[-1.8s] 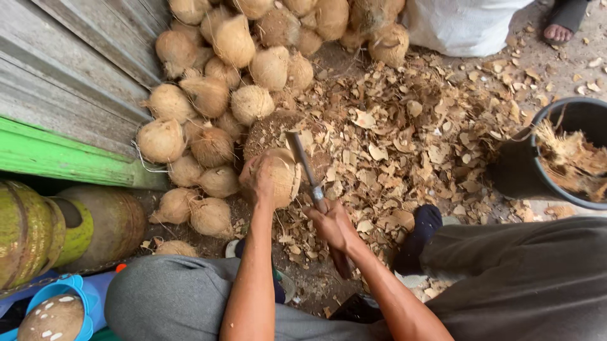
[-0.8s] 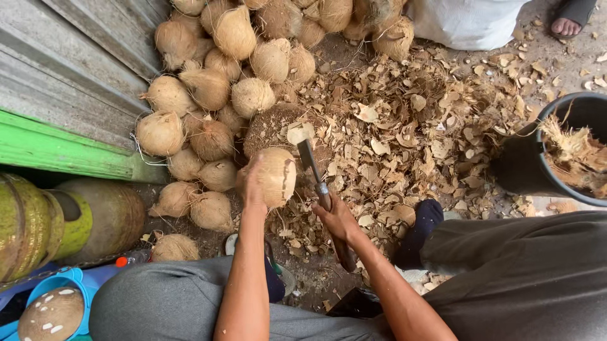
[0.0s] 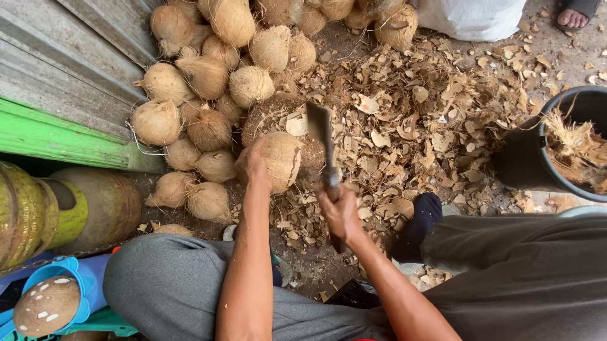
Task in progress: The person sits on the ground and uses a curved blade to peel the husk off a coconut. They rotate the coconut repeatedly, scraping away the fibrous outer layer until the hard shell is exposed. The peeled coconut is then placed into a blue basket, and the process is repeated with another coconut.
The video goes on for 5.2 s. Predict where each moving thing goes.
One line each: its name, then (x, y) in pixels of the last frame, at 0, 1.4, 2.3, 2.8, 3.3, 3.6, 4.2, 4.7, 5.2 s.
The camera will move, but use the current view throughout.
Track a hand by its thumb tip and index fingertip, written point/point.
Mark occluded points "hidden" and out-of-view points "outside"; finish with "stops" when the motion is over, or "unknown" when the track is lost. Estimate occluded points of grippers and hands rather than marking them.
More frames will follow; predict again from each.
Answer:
tan coconut with cracked shell: (274, 162) (270, 160) (267, 164) (264, 167) (263, 171) (265, 166) (264, 175) (269, 165) (274, 163)
cleaver with wooden handle: (331, 176) (320, 170) (327, 174) (311, 188) (306, 188) (317, 180) (313, 191) (326, 179) (339, 177)
left hand: (260, 136)/(258, 144) (254, 147)/(255, 155) (255, 143)/(253, 150) (254, 142)/(254, 147) (251, 145)/(260, 145) (252, 140)/(252, 146) (246, 155)/(244, 157) (261, 137)/(259, 145) (260, 137)/(260, 149)
right hand: (315, 189)/(323, 202) (309, 188)/(312, 191) (310, 192)/(311, 196) (303, 198)/(310, 208) (303, 194)/(307, 204) (310, 193)/(311, 192) (308, 208)/(319, 219) (316, 198)/(331, 210) (319, 193)/(320, 203)

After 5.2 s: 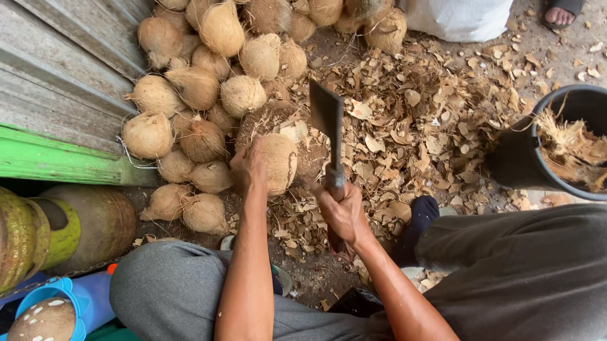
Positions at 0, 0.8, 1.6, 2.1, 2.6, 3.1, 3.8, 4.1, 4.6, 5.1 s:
tan coconut with cracked shell: (269, 164) (273, 161) (267, 178) (261, 175) (262, 170) (265, 176) (259, 168) (260, 171) (265, 169) (259, 182)
cleaver with wooden handle: (335, 176) (329, 181) (318, 191) (307, 193) (309, 191) (322, 182) (320, 176) (310, 184) (320, 190) (317, 183)
left hand: (255, 138)/(256, 150) (261, 132)/(265, 152) (252, 147)/(257, 150) (245, 147)/(248, 155) (245, 149)/(254, 166) (246, 145)/(257, 163) (242, 144)/(248, 154) (248, 142)/(248, 153) (250, 146)/(249, 157) (247, 147)/(253, 156)
right hand: (314, 192)/(316, 202) (311, 193)/(318, 208) (303, 194)/(307, 189) (298, 209)/(310, 218) (298, 201)/(308, 212) (306, 192)/(307, 200) (305, 196)/(312, 209) (298, 201)/(307, 210) (301, 200)/(305, 209) (301, 192)/(313, 197)

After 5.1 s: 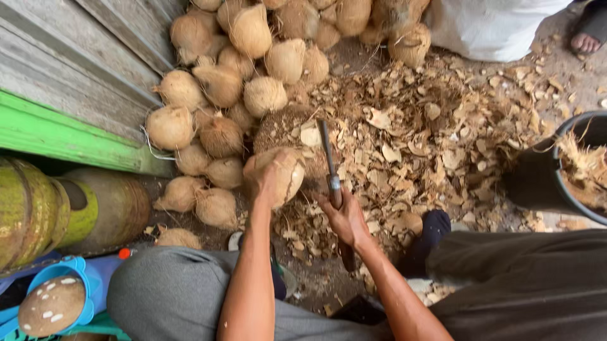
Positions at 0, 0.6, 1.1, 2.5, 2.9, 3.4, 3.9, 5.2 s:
tan coconut with cracked shell: (276, 176) (277, 162) (273, 171) (268, 177) (275, 170) (292, 152) (286, 156) (286, 151)
cleaver with wooden handle: (334, 183) (325, 181) (320, 190) (317, 186) (315, 179) (333, 176) (367, 168) (333, 177)
left hand: (268, 141)/(272, 150) (263, 133)/(265, 140) (261, 141)/(261, 148) (267, 147)/(260, 153) (278, 146)/(258, 149) (301, 138)/(279, 130) (283, 123)/(278, 129) (286, 121)/(284, 129)
right hand: (318, 190)/(329, 197) (316, 196)/(322, 198) (311, 197)/(314, 207) (311, 202)/(324, 210) (308, 199)/(318, 207) (319, 196)/(327, 204) (343, 181)/(349, 194) (322, 186)/(331, 201)

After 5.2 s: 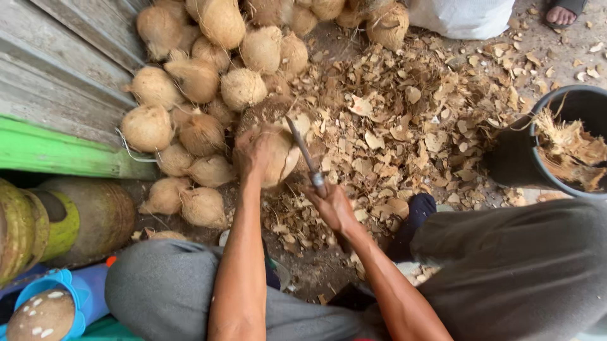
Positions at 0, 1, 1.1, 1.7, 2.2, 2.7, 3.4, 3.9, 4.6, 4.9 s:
cleaver with wooden handle: (317, 179) (332, 175) (329, 180) (324, 179) (324, 181) (329, 171) (317, 186) (328, 180) (322, 180) (321, 182)
left hand: (267, 125)/(266, 133) (264, 136)/(265, 144) (266, 136)/(263, 140) (281, 144)/(265, 141) (279, 143)/(249, 131) (274, 148)/(248, 142) (269, 141)/(256, 141) (266, 143)/(257, 146) (269, 142)/(256, 142) (261, 142)/(256, 146)
right hand: (306, 188)/(316, 203) (313, 187)/(324, 205) (308, 190)/(318, 204) (305, 190)/(314, 207) (317, 197)/(322, 188) (319, 187)/(325, 193) (313, 193)/(316, 208) (313, 189)/(323, 205) (311, 189)/(317, 198) (310, 198)/(309, 197)

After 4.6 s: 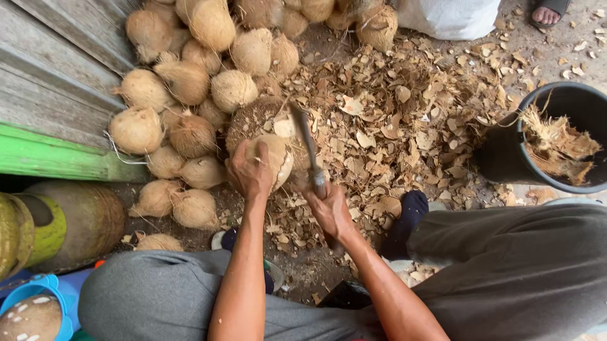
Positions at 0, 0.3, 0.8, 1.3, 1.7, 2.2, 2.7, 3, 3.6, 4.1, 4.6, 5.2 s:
tan coconut with cracked shell: (265, 163) (262, 162) (261, 163) (262, 166) (259, 177) (262, 170) (261, 166) (258, 167) (256, 166) (256, 168) (259, 171) (280, 167)
cleaver with wooden handle: (318, 177) (317, 180) (307, 181) (307, 184) (317, 185) (313, 187) (326, 179) (305, 186) (302, 186) (307, 182) (308, 187) (310, 179)
left hand: (264, 139)/(251, 140) (256, 139)/(251, 143) (257, 141)/(245, 144) (262, 145)/(246, 146) (246, 151)/(238, 152) (258, 143)/(250, 140) (248, 151)/(250, 144) (248, 146)/(247, 141) (245, 142)/(242, 148) (250, 143)/(236, 143) (245, 153)/(236, 151) (303, 168)/(259, 152)
right hand: (307, 186)/(313, 195) (306, 196)/(305, 194) (297, 193)/(302, 202) (300, 197)/(306, 206) (305, 191)/(311, 201) (304, 198)/(312, 207) (303, 197)/(310, 208) (290, 199)/(296, 203) (290, 198)/(302, 211) (296, 198)/(304, 189) (299, 194)/(308, 201) (297, 198)/(298, 200)

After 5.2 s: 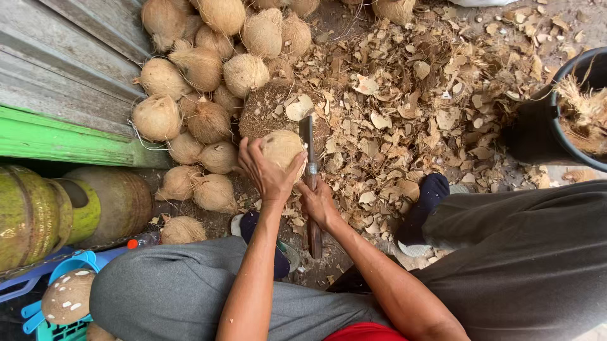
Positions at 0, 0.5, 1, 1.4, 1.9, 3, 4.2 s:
tan coconut with cracked shell: (280, 157) (263, 171) (273, 155) (273, 145) (276, 142) (268, 146) (263, 149)
cleaver with wooden handle: (312, 169) (350, 147) (333, 150) (326, 166) (322, 162) (322, 169) (310, 173)
pale round coconut shell piece: (299, 108) (334, 89) (331, 57) (328, 27) stops
left hand: (302, 157)/(258, 142) (268, 157)/(235, 164) (292, 157)/(257, 129) (266, 113)/(259, 121) (270, 112)/(262, 122) (264, 108)/(257, 112) (259, 124)/(260, 131)
right hand: (299, 187)/(300, 190) (348, 163)/(350, 157) (321, 168)/(328, 170) (314, 176)/(325, 189) (308, 175)/(311, 179) (306, 167)/(311, 164) (301, 186)/(308, 196)

